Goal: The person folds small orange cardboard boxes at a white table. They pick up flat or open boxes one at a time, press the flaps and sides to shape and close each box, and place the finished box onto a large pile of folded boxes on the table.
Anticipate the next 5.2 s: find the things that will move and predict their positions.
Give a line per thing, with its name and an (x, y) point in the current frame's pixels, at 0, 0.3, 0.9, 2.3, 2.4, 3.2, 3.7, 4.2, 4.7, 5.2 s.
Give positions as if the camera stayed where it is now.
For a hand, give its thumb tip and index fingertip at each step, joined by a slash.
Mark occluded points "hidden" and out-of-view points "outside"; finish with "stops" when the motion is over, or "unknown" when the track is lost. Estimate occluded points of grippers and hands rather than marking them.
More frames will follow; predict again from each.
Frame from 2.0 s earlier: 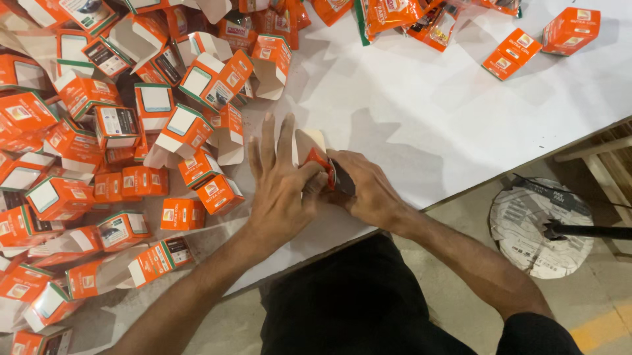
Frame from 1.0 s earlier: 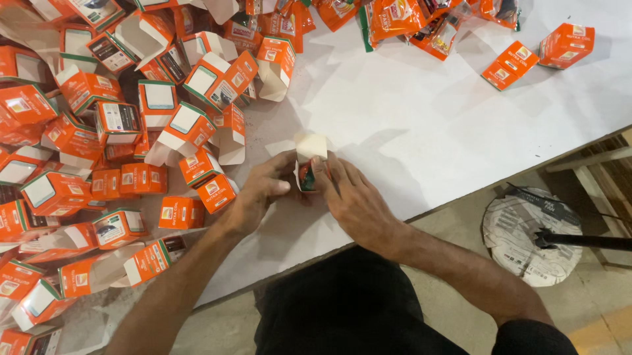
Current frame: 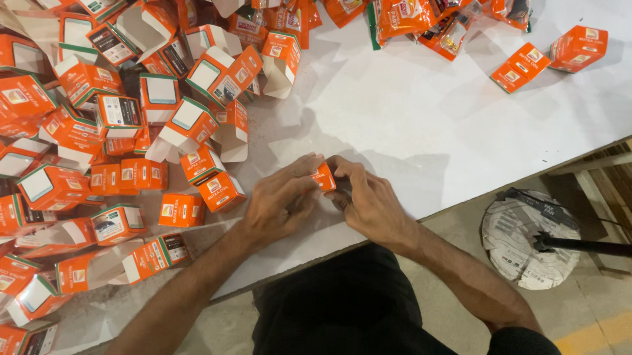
orange cardboard box: (208, 72) (208, 72) (213, 61) (330, 173) (327, 173) (323, 172) (316, 170) (317, 175) (324, 176) (318, 178)
orange plastic packet: hidden hidden hidden (326, 170) (325, 170) (318, 170) (307, 168) hidden hidden hidden
left hand: (317, 193)/(314, 180) (316, 201)/(314, 189) (205, 142)/(176, 121) (318, 190)/(324, 176) (318, 190)/(324, 175) (326, 169)/(313, 152) (313, 173)/(313, 162) (314, 169)/(309, 162) (314, 193)/(315, 178) (308, 199)/(314, 186)
right hand: (334, 191)/(339, 167) (334, 192)/(333, 156) (181, 91)/(193, 63) (333, 193)/(329, 161) (328, 194)/(329, 161) (328, 198)/(333, 158) (329, 193)/(318, 163) (331, 195)/(320, 169) (327, 189)/(338, 162) (324, 190)/(322, 158)

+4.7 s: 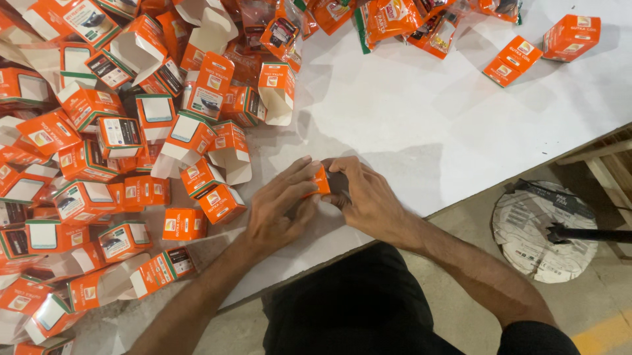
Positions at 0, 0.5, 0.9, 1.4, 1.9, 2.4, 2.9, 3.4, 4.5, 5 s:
orange cardboard box: (321, 181) (316, 184) (56, 145) hidden hidden hidden hidden hidden hidden hidden
orange cardboard box: (276, 92) (276, 92) (270, 97) (337, 146) (335, 176) (323, 184) (323, 180) (321, 177) (330, 180) (329, 179)
orange plastic packet: (280, 35) (280, 35) (280, 35) (291, 11) (315, 211) (324, 182) (321, 176) (324, 179) hidden hidden
left hand: (313, 199)/(313, 185) (308, 205)/(313, 192) (220, 138)/(206, 118) (305, 43)/(300, 21) (307, 214)/(292, 221) (326, 199)/(320, 175) (319, 183)/(300, 155) (316, 178)/(321, 166) (317, 183)/(324, 168) (325, 197)/(323, 190)
right hand: (326, 194)/(335, 167) (324, 195)/(319, 164) (289, 97)/(257, 76) (332, 177)/(344, 124) (335, 199)/(340, 156) (321, 212)/(327, 167) (327, 205)/(332, 172) (326, 202)/(331, 167) (335, 201)/(341, 180) (342, 195)/(350, 170)

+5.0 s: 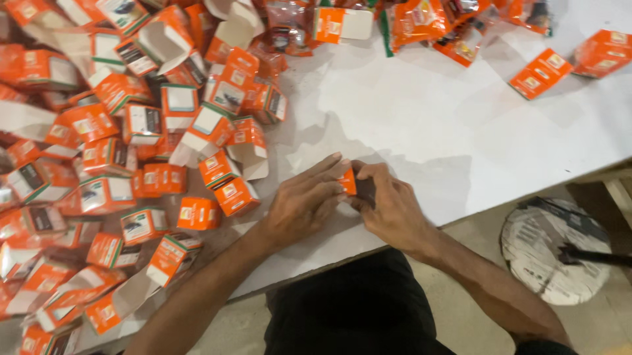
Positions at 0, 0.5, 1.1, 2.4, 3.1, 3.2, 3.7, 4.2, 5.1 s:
orange cardboard box: (350, 181) (263, 236) hidden hidden hidden hidden hidden hidden hidden
orange cardboard box: (248, 147) (248, 147) (249, 156) (351, 174) (335, 180) (333, 176) (328, 177) stops
orange plastic packet: hidden hidden hidden (301, 34) (332, 183) (334, 181) (325, 178) (327, 179) hidden
orange cardboard box: (218, 171) (218, 171) (205, 174) hidden hidden hidden hidden hidden hidden
left hand: (338, 197)/(337, 190) (273, 246)/(279, 220) (250, 207)/(252, 186) (302, 63)/(298, 28) (325, 204)/(329, 180) (326, 201)/(330, 178) (326, 173)/(312, 148) (317, 176)/(323, 167) (320, 207)/(320, 195)
right hand: (354, 197)/(365, 173) (328, 235)/(313, 186) (267, 147)/(257, 137) (345, 201)/(350, 158) (342, 203)/(339, 172) (344, 202)/(339, 171) (333, 204)/(343, 161) (340, 198)/(335, 173) (331, 199)/(340, 170)

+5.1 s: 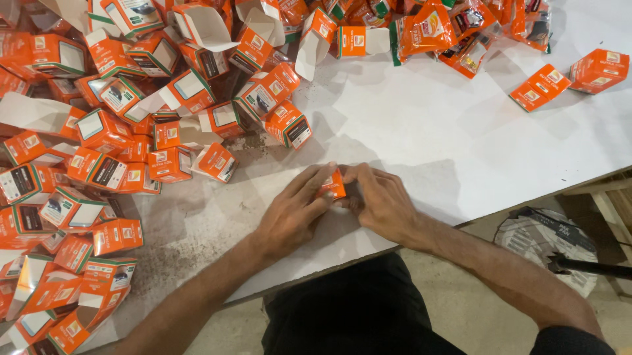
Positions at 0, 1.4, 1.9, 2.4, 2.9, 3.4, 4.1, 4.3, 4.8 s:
orange cardboard box: (335, 185) (188, 186) stops
orange cardboard box: (287, 125) (355, 189) (356, 186) (380, 153) (390, 161) (353, 186) (343, 186) (343, 184) (349, 192)
orange plastic packet: (423, 31) (423, 31) (423, 31) (423, 31) (413, 68) (353, 196) (338, 181) (339, 184) hidden
left hand: (322, 211)/(324, 199) (345, 193)/(342, 180) (347, 205)/(351, 192) (368, 110)/(362, 114) (405, 78)/(418, 50) (343, 204)/(341, 181) (342, 181)/(350, 171) (328, 178)/(337, 177) (342, 210)/(349, 185)
right hand: (334, 203)/(344, 175) (340, 209)/(355, 146) (333, 202)/(368, 143) (384, 171)/(390, 127) (382, 181)/(397, 143) (361, 204)/(357, 170) (348, 207)/(350, 173) (350, 209)/(348, 179) (351, 203)/(367, 176)

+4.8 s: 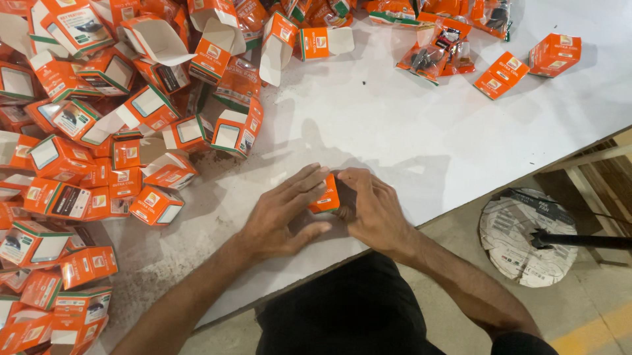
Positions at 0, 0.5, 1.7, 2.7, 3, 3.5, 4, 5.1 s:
orange cardboard box: (325, 194) (321, 191) (190, 161) stops
orange cardboard box: (237, 129) (237, 129) (321, 186) (310, 180) (312, 181) (319, 189) (322, 189) (184, 201)
orange plastic packet: (238, 83) (238, 83) (257, 158) (307, 180) (309, 184) hidden hidden hidden
orange cardboard box: (325, 41) (325, 41) (325, 41) (325, 41) (325, 41) (325, 41) (325, 41) (445, 102)
orange plastic packet: (424, 56) (424, 56) (424, 56) (424, 56) (424, 56) (424, 56) (424, 56) (401, 76)
left hand: (320, 213)/(325, 187) (314, 218)/(316, 202) (271, 168)/(257, 167) (312, 179)/(309, 174) (299, 178)/(304, 175) (313, 210)/(316, 185) (309, 208)/(307, 203) (395, 102)/(403, 72)
right hand: (331, 205)/(343, 177) (328, 207)/(331, 167) (320, 209)/(321, 172) (320, 207)/(321, 170) (322, 206)/(316, 173) (324, 202)/(335, 174) (319, 203)/(327, 166) (470, 113)/(442, 95)

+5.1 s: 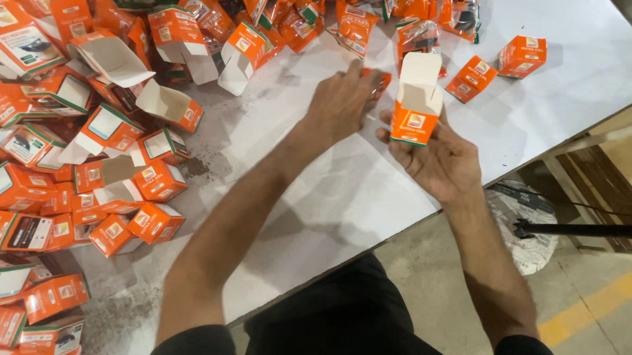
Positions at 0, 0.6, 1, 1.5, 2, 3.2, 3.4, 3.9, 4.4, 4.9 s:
orange cardboard box: (417, 106) (301, 199) (305, 195) (301, 197) (293, 200) (286, 189) hidden hidden hidden hidden
orange plastic packet: (373, 81) (289, 244) (297, 200) (298, 196) (284, 202) hidden hidden hidden hidden hidden
orange cardboard box: (243, 56) (243, 56) (243, 56) (243, 56) (243, 56) (243, 56) (239, 51) (317, 112) (309, 163) (297, 190)
orange plastic packet: hidden hidden hidden hidden hidden hidden hidden hidden (245, 108) (295, 195)
left hand: (371, 105)/(376, 75) (280, 245)/(267, 233) (299, 213)/(294, 204) (300, 197)/(292, 185) (279, 199)/(291, 192) (274, 211)/(274, 195) (186, 168)/(180, 151) (281, 42)/outside (253, 126)/(243, 108) (287, 211)/(291, 191)
right hand: (442, 116)/(415, 98) (295, 218)/(292, 185) (302, 225)/(301, 186) (303, 227)/(298, 185) (311, 215)/(295, 186) (295, 207)/(282, 160) (267, 95)/(233, 55) (303, 138)/(324, 90) (310, 190)/(320, 140) (307, 214)/(302, 183)

